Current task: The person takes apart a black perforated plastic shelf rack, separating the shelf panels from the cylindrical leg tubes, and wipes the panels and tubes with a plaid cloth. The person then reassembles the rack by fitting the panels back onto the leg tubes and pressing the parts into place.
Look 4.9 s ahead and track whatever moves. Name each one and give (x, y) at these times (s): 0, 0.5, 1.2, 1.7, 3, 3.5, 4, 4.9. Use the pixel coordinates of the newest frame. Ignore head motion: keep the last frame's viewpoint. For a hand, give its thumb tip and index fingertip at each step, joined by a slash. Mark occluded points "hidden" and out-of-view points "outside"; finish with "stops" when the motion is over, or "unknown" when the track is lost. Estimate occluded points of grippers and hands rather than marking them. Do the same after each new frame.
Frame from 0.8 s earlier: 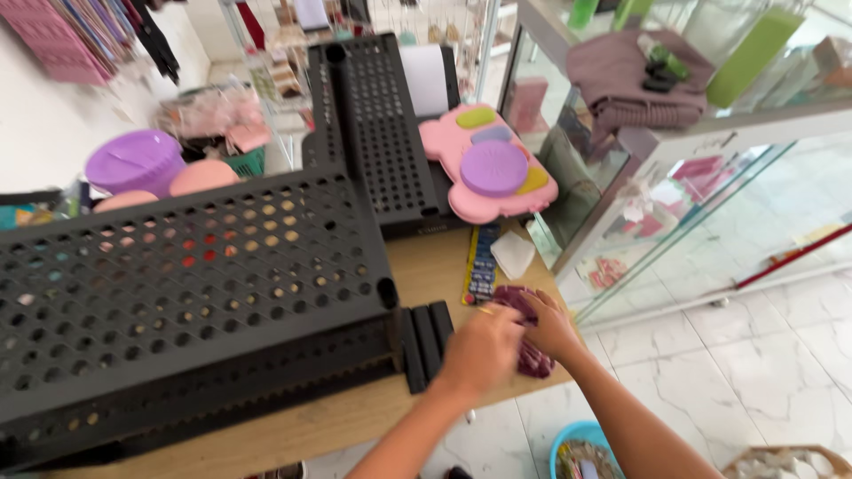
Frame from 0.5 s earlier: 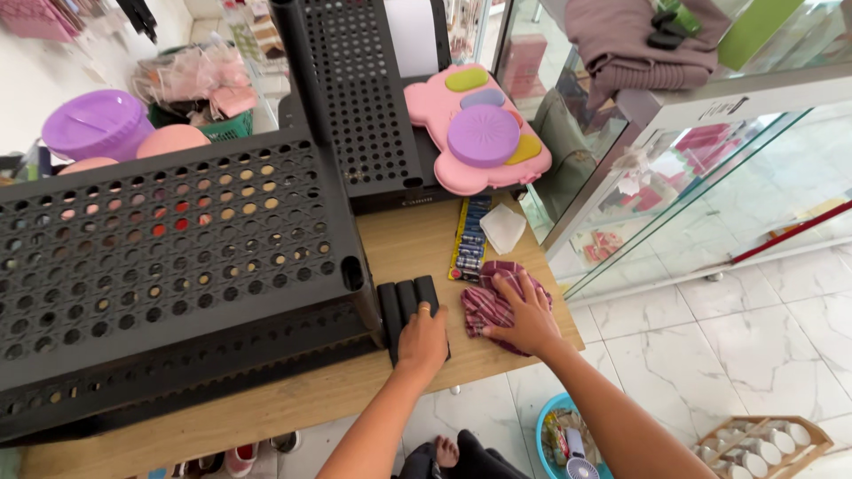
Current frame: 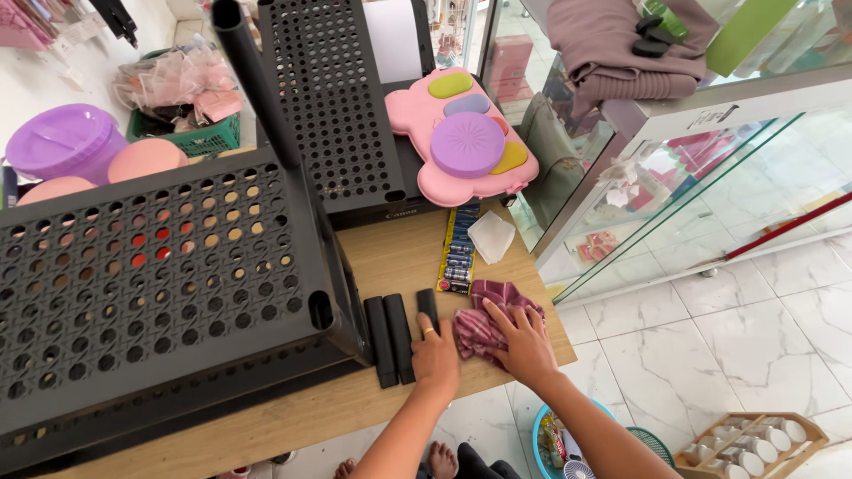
maroon plaid cloth: (495, 323) (486, 315) (519, 264) (570, 256) (490, 308) (541, 307) (497, 328) (505, 254)
black plastic leg tube: (430, 323) (460, 333) (491, 327) (476, 328) (474, 259) (475, 276) (456, 246) (513, 325)
left hand: (443, 353)/(436, 321) (457, 311)/(465, 304) (494, 311)/(500, 314) (479, 297)/(486, 278) (460, 264)/(492, 254) (447, 241)/(481, 238) (439, 246)/(474, 245) (501, 265)/(523, 264)
right hand: (496, 353)/(487, 302) (491, 331)/(490, 294) (520, 256)/(514, 244) (620, 237)/(610, 217) (494, 329)/(495, 293) (559, 281)/(561, 259) (517, 318)/(520, 277) (510, 271)/(532, 225)

